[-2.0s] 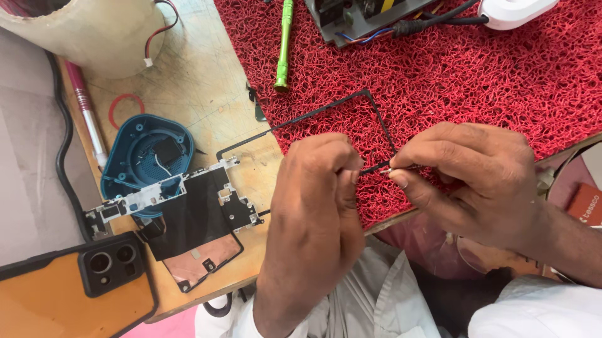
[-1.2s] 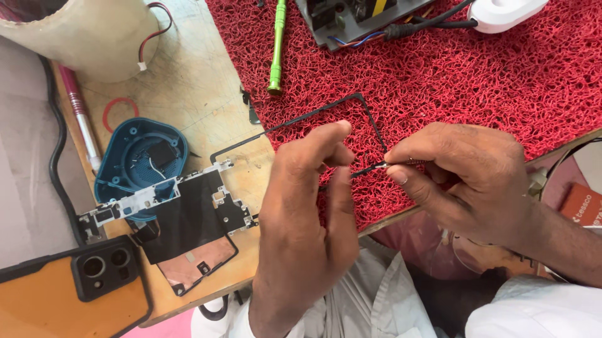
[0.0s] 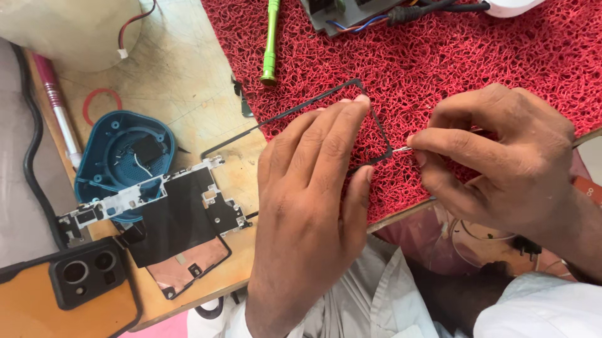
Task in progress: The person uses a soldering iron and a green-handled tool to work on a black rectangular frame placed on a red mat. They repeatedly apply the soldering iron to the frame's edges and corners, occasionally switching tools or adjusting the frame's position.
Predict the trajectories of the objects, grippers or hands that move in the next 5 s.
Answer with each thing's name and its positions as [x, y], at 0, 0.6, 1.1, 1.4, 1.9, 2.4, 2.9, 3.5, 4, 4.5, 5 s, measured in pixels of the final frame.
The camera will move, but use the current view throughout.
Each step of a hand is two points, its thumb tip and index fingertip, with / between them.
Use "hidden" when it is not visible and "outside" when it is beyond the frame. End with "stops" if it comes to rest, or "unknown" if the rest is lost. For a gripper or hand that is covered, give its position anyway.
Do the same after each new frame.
black rectangular phone frame: [296, 152] [294, 151] [292, 150] [293, 151] [299, 154] [318, 159] stops
copper-colored precision screwdriver: [456, 134] [452, 138] [448, 137] [448, 139] [451, 144] [460, 143] [461, 117] stops
left hand: [366, 173]/[354, 111] [368, 180]/[373, 152] [365, 179]/[370, 154] [367, 178]/[372, 152] [377, 172]/[372, 153] [392, 199]/[376, 190] [391, 196]/[399, 125] [395, 193]/[410, 141] stops
right hand: [419, 152]/[416, 140] [419, 153]/[407, 140] [413, 162]/[398, 145] [413, 160]/[400, 147] [413, 152]/[408, 139] [424, 151]/[418, 137] [427, 128]/[421, 117] [429, 124]/[417, 113] [430, 116]/[420, 109] [431, 120]/[418, 110] [432, 127]/[415, 111]

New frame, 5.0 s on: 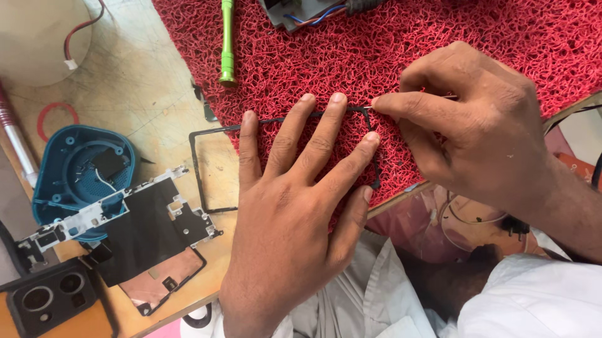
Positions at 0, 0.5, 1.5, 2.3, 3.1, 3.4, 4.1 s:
black rectangular phone frame: [284, 160] [285, 159] [287, 159] [289, 159] [344, 179] [355, 177] [355, 177]
copper-colored precision screwdriver: [429, 100] [428, 101] [420, 99] [418, 105] [434, 91] [449, 85] [465, 62]
left hand: [366, 189]/[376, 135] [366, 191]/[377, 136] [366, 192]/[374, 137] [366, 193]/[373, 142] [387, 234]/[404, 184] [375, 260]/[366, 226] [378, 294]/[370, 286]
right hand: [401, 115]/[381, 100] [399, 119]/[379, 104] [392, 109]/[378, 102] [394, 122]/[369, 107] [407, 90]/[406, 75] [424, 87]/[416, 80] [450, 77]/[441, 89]

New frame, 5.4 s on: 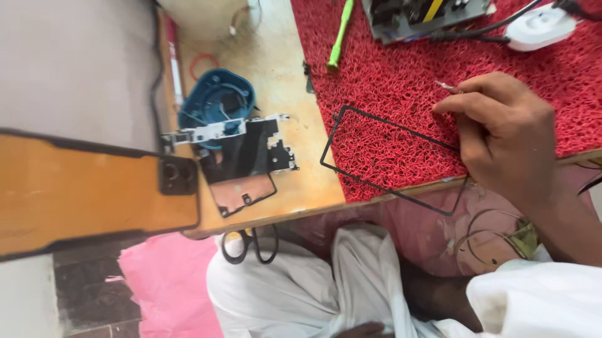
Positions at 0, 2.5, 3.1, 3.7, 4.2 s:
copper-colored precision screwdriver: [475, 98] [454, 140] [445, 139] [445, 139] hidden
green-handled screwdriver: [342, 28] [342, 28] [342, 28] [376, 31] [416, 113]
right hand: [460, 109]/[442, 104] [427, 132]/[430, 126] [421, 46]/[402, 20] [378, 55]/[375, 38] [429, 126]/[437, 120]

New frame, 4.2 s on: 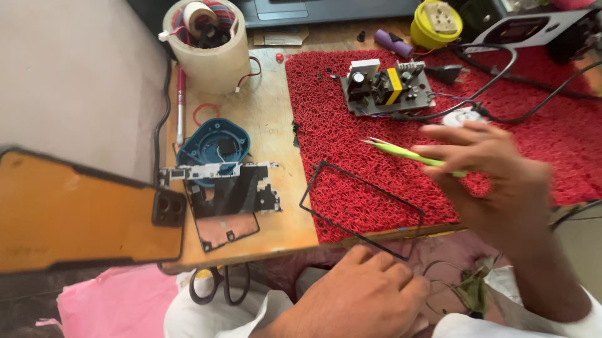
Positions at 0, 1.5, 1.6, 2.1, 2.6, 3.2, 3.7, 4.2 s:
black rectangular phone frame: [362, 208] [368, 191] [368, 187] [377, 193] [373, 196] [378, 200] [374, 203] [372, 204]
copper-colored precision screwdriver: hidden hidden hidden [386, 153] [401, 185] [409, 187] [396, 193] [386, 197]
green-handled screwdriver: [414, 156] [382, 143] stops
left hand: [417, 318]/[407, 291] [340, 201]/[335, 177] [339, 209]/[338, 179] [328, 227]/[334, 205] [343, 222]/[334, 183] [352, 237]/[333, 181] [315, 243]/[325, 185] [314, 241]/[323, 191]
right hand: [428, 167]/[436, 163] [394, 165]/[380, 136] [384, 163]/[362, 138] [406, 155]/[395, 124] [381, 182]/[376, 169] [395, 180]/[396, 170] [382, 189]/[383, 177] [373, 199]/[371, 185]

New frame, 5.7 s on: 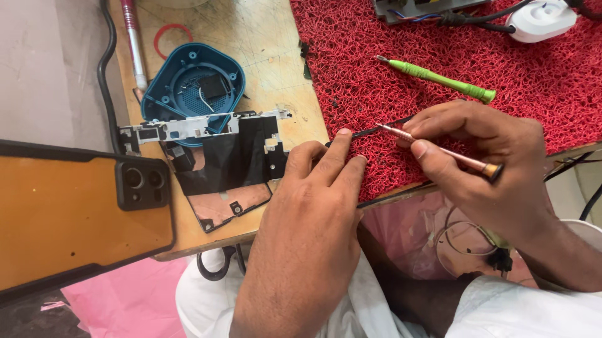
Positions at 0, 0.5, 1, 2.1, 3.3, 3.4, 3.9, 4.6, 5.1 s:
copper-colored precision screwdriver: [440, 149] [441, 152] [442, 148] [435, 147] [439, 142] [439, 142] [439, 139] [418, 145] [408, 116]
left hand: [346, 216]/[357, 154] [342, 215]/[355, 157] [343, 214]/[354, 156] [340, 214]/[352, 155] [335, 220]/[349, 155] [335, 219]/[349, 156] [334, 219]/[348, 158] [339, 221]/[351, 156] [333, 217]/[345, 157]
right hand: [419, 150]/[414, 138] [422, 152]/[416, 140] [422, 146]/[416, 137] [417, 149]/[414, 140] [418, 141]/[413, 129] [417, 141]/[412, 128] [418, 141]/[412, 129] [398, 151]/[395, 139] [389, 132]/[383, 121]

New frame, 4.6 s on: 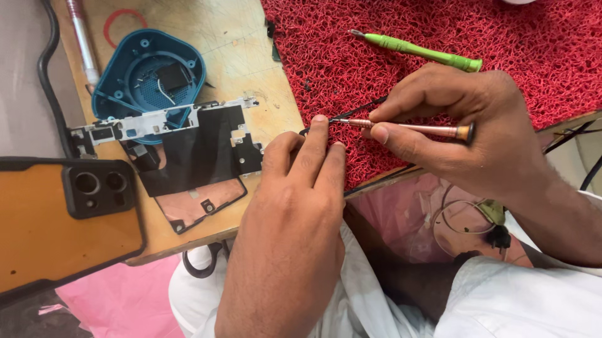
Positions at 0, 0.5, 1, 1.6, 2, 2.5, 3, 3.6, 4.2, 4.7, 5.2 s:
black rectangular phone frame: [359, 148] [356, 149] [355, 149] [361, 149] [363, 147] [366, 146] [365, 165] [360, 159] [364, 165] [367, 168] [390, 190]
copper-colored precision screwdriver: [404, 128] [394, 96] [396, 95] [394, 97] [393, 99] [394, 100] [399, 125] [395, 148] [400, 145] [401, 140] [540, 83]
left hand: [323, 213]/[332, 143] [316, 209]/[326, 144] [315, 207]/[320, 143] [320, 214]/[323, 165] [316, 214]/[324, 161] [322, 214]/[331, 160] [333, 220]/[338, 169] [326, 168]/[327, 155] [360, 189]/[328, 136] [338, 174]/[326, 153] [338, 203]/[339, 180]
right hand: [384, 134]/[380, 122] [374, 114]/[368, 103] [378, 106]/[368, 99] [374, 106]/[364, 102] [373, 110]/[361, 104] [369, 113]/[360, 107] [372, 134]/[368, 137] [374, 156]/[369, 152] [372, 155]/[366, 147] [389, 142]/[379, 138] [553, 66]/[515, 78]

